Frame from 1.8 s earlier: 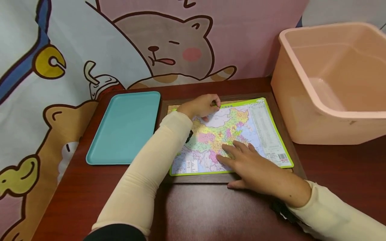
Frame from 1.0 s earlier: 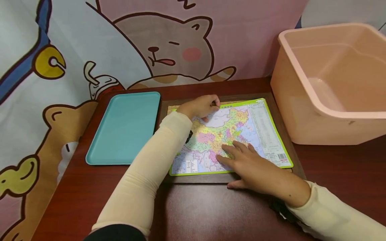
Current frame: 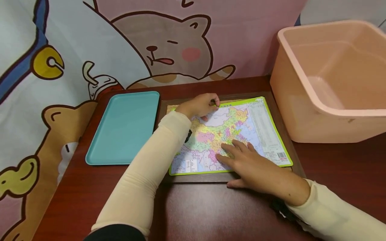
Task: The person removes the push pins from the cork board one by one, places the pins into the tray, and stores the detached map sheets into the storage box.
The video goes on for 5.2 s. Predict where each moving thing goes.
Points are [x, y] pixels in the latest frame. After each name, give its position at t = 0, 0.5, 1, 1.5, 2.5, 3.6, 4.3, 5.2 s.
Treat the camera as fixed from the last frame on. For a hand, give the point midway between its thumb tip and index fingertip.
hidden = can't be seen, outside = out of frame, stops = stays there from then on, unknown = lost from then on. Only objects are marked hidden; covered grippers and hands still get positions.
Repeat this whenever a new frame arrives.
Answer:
small dark push pin: [215, 103] [214, 103] [214, 103] [215, 104] [214, 104] [213, 102] [212, 102] [205, 110]
left hand: [223, 109] [223, 108] [223, 109] [223, 108] [222, 108] [222, 107] [221, 106] [213, 114]

